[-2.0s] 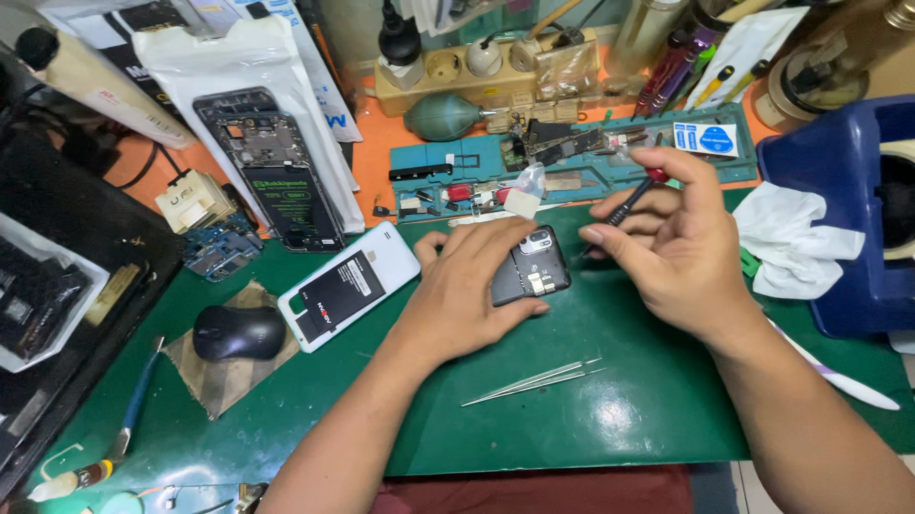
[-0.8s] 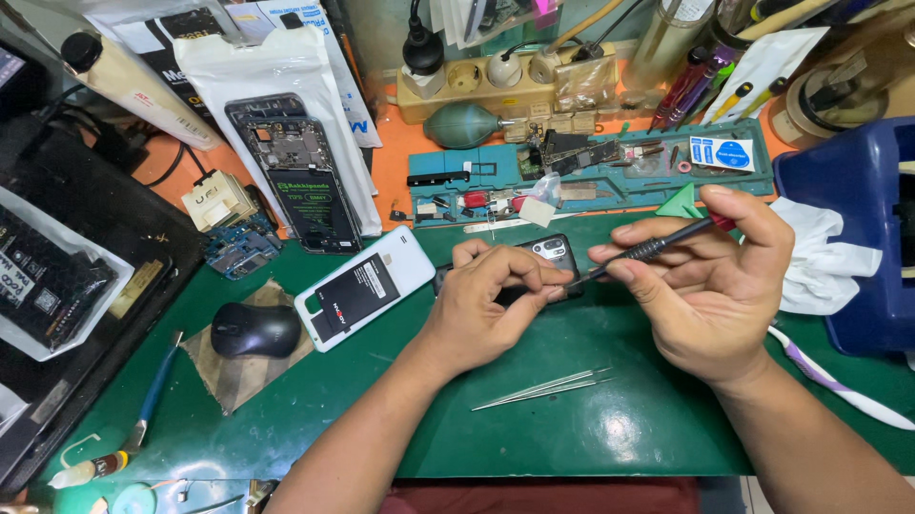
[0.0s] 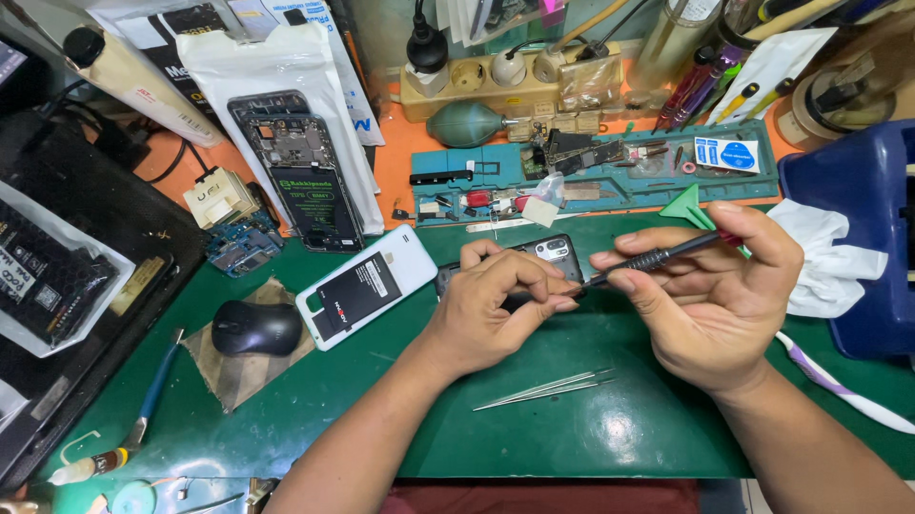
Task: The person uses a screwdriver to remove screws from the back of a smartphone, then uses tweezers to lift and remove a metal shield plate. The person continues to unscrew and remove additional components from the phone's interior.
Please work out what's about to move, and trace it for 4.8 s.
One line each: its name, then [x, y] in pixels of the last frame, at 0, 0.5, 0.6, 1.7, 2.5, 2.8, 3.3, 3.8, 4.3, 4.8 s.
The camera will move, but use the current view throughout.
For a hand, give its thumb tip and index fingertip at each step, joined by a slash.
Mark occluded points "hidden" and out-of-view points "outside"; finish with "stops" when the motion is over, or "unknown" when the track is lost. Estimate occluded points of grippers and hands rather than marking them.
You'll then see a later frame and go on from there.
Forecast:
black smartphone with back cover off: [518, 273] [524, 280] [518, 279] [509, 280] [502, 282] [511, 285] [534, 290] stops
black precision screwdriver with red cap: [652, 258] [635, 255] [601, 266] [545, 286] [543, 289] [615, 254] [638, 230] [621, 241] [624, 244] [630, 246]
left hand: [559, 298]/[541, 297] [560, 323]/[529, 276] [534, 332]/[511, 278] [517, 321]/[505, 274] [523, 327]/[499, 276] [520, 324]/[503, 282] [536, 336]/[519, 289] [560, 314]/[521, 301] [560, 303]/[518, 301] [559, 303]/[511, 290]
right hand: [626, 280]/[714, 220] [625, 286]/[685, 208] [596, 291]/[623, 221] [550, 306]/[544, 265] [542, 309]/[546, 272] [619, 272]/[642, 202] [634, 246]/[642, 188] [624, 251]/[663, 175] [618, 263]/[665, 183] [623, 261]/[673, 193]

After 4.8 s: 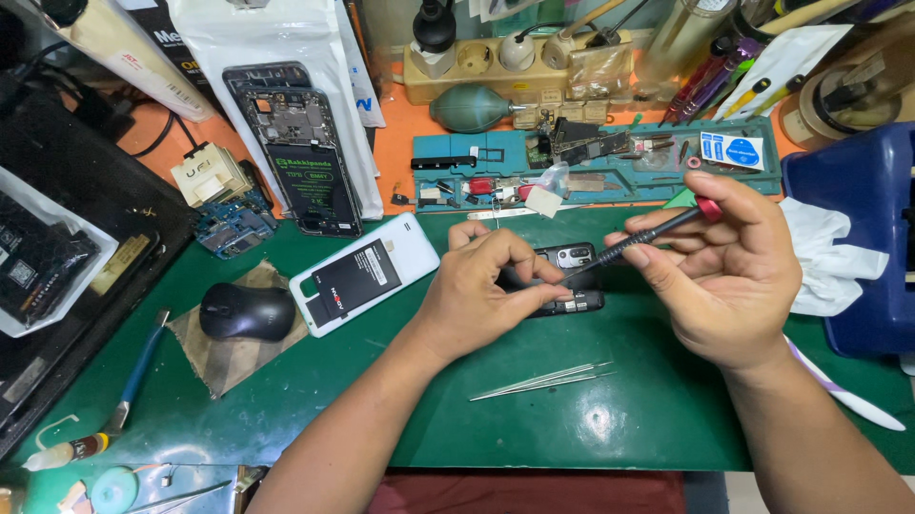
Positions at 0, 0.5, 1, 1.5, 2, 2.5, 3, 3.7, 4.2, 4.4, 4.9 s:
black precision screwdriver with red cap: [643, 237] [639, 249] [632, 251] [617, 252] [618, 252] [616, 262] [612, 262] [627, 257] [627, 257] [616, 261] [696, 236]
left hand: [567, 294]/[519, 279] [568, 288]/[519, 271] [566, 306]/[527, 267] [538, 336]/[518, 280] [536, 335]/[518, 278] [536, 337]/[516, 282] [537, 336]/[517, 284] [529, 329]/[521, 283] [530, 331]/[520, 286] [533, 333]/[520, 285] [539, 332]/[522, 276]
right hand: [635, 252]/[692, 183] [632, 269]/[690, 204] [623, 267]/[661, 207] [619, 267]/[633, 207] [617, 268]/[622, 212] [611, 289]/[615, 219] [598, 301]/[600, 227] [615, 275]/[612, 228] [612, 276]/[614, 231] [604, 275]/[596, 228] [660, 245]/[709, 191]

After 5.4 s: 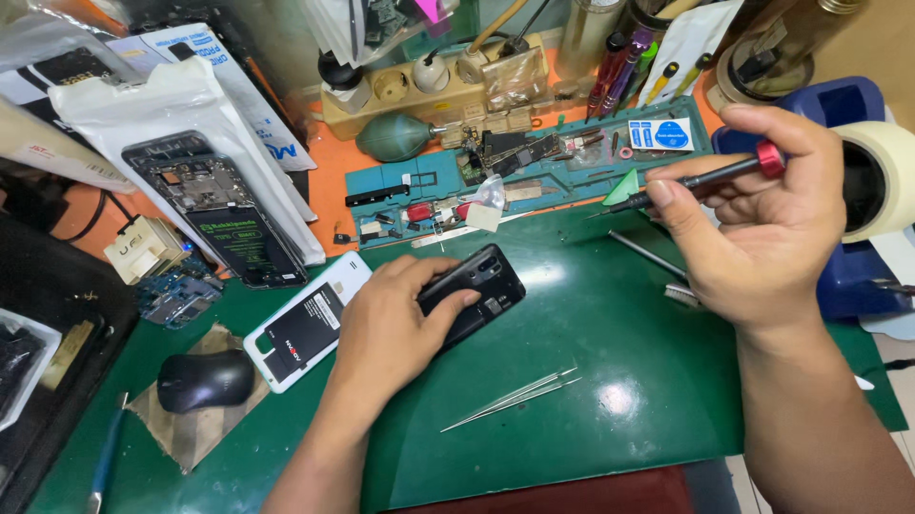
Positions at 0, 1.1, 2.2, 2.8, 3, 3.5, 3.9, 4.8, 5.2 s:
black smartphone with back cover off: [460, 300] [398, 277] [435, 305] [406, 279] [416, 285] [410, 325] [414, 332] [466, 298] [473, 297]
black precision screwdriver with red cap: [693, 181] [624, 224] [625, 243] [599, 171] [559, 226] [640, 406] [640, 406] [640, 406] [641, 372]
left hand: [470, 293]/[459, 268] [365, 264]/[404, 204] [411, 281]/[406, 200] [337, 250]/[354, 195] [367, 256]/[385, 198] [381, 394]/[380, 259] [394, 402]/[389, 282] [454, 345]/[435, 253] [491, 282]/[502, 269]
right hand: [656, 181]/[733, 120] [633, 209]/[652, 116] [621, 206]/[592, 194] [641, 184]/[640, 174] [604, 227]/[580, 197] [546, 305]/[542, 294] [533, 290]/[542, 286] [536, 257]/[533, 255] [505, 286]/[500, 275]

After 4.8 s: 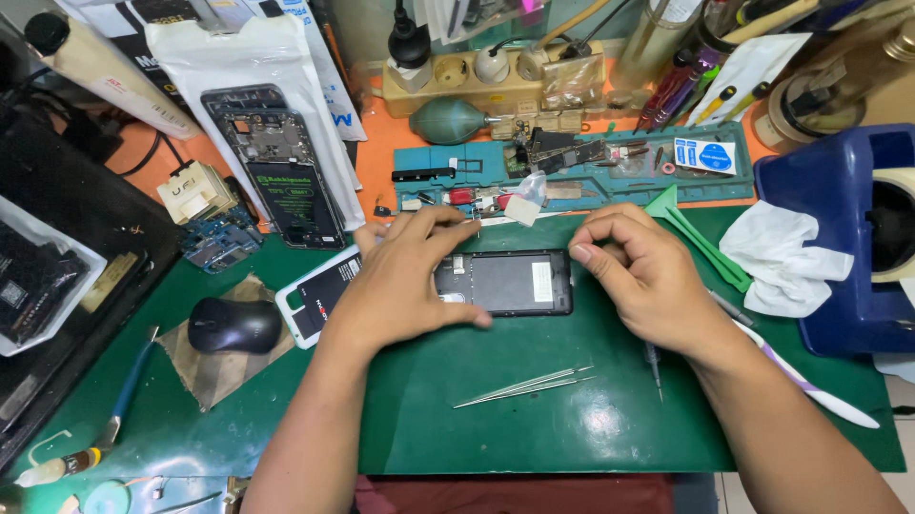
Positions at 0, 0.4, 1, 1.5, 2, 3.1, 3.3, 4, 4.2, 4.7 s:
black precision screwdriver with red cap: [652, 360] [659, 346] [667, 331] [671, 322] [569, 250] [613, 233] [604, 248] [561, 286] [552, 290] [532, 300]
left hand: [486, 322]/[479, 234] [534, 266]/[543, 257] [492, 240]/[497, 245] [470, 223]/[478, 226] [488, 232]/[493, 240] [531, 264]/[534, 264] [543, 286]/[546, 282] [523, 323]/[550, 310] [524, 320]/[549, 312] [526, 318]/[539, 311]
right hand: [581, 249]/[576, 248] [551, 271]/[546, 260] [578, 311]/[598, 293] [673, 336]/[665, 314] [577, 272]/[579, 254] [618, 242]/[665, 186] [596, 266]/[628, 201] [562, 309]/[561, 271] [554, 315]/[555, 283] [555, 309]/[545, 274]

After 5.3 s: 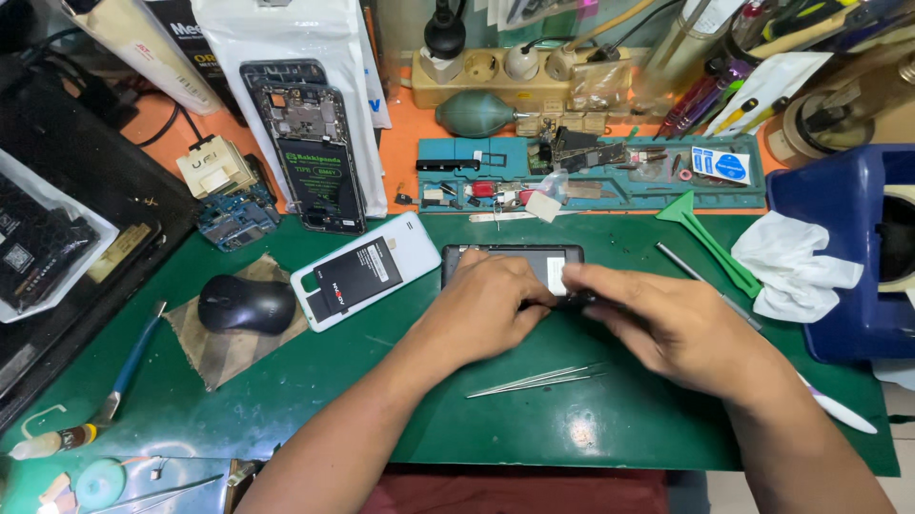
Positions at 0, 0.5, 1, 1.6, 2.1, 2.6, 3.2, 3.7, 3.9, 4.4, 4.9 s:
black precision screwdriver with red cap: [575, 297] [648, 250] [689, 226] [636, 238] [642, 241] [631, 245] [613, 265] [589, 280] [589, 282] stops
left hand: [542, 311]/[558, 307] [538, 304]/[547, 296] [542, 310]/[545, 297] [568, 287]/[535, 285] [566, 283]/[531, 283] [560, 281]/[532, 281] [542, 316]/[526, 273] [541, 313]/[527, 273] [539, 312]/[534, 261] [537, 313]/[523, 273] [538, 313]/[525, 273]
right hand: [596, 320]/[573, 275] [643, 269]/[654, 211] [685, 233]/[699, 180] [636, 245]/[667, 183] [636, 251]/[673, 186] [621, 258]/[664, 189] [609, 286]/[612, 228] [602, 301]/[581, 255] [596, 307]/[583, 255] [600, 311]/[580, 278] [605, 311]/[581, 276]

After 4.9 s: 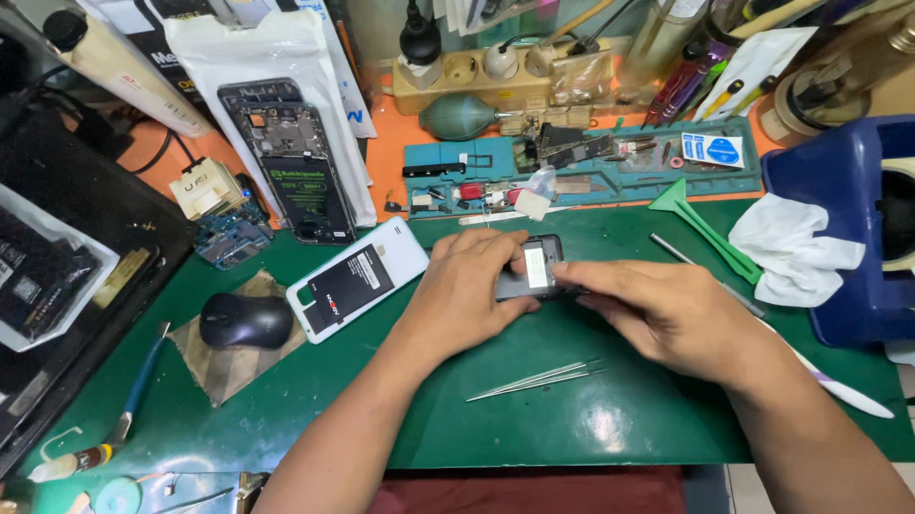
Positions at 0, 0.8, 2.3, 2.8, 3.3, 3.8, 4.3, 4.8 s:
black precision screwdriver with red cap: [566, 284] [673, 205] [623, 236] [632, 239] [627, 247] [616, 254] [611, 228] [607, 230]
left hand: [529, 313]/[512, 274] [535, 312]/[517, 274] [553, 290]/[527, 274] [552, 283]/[513, 270] [554, 284]/[515, 268] [553, 284]/[516, 268] [537, 324]/[513, 272] [541, 334]/[517, 279]
right hand: [591, 309]/[563, 275] [658, 224]/[673, 162] [609, 259]/[648, 179] [619, 259]/[665, 182] [609, 267]/[655, 194] [598, 272]/[647, 204] [601, 239]/[628, 175] [595, 246]/[615, 175]

